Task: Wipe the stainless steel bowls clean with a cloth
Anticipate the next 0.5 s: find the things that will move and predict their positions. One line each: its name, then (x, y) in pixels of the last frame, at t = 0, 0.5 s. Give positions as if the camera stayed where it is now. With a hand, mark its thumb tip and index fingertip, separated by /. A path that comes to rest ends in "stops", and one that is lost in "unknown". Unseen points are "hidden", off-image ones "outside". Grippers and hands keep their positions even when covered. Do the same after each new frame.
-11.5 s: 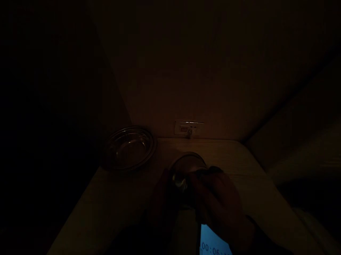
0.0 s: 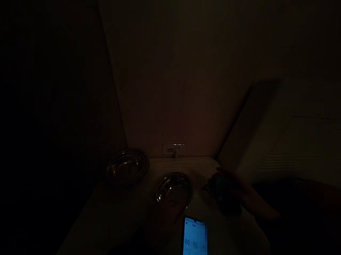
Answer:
small stainless steel bowl: (174, 192) (180, 199)
left hand: (183, 212)/(191, 202) (190, 225)/(189, 203)

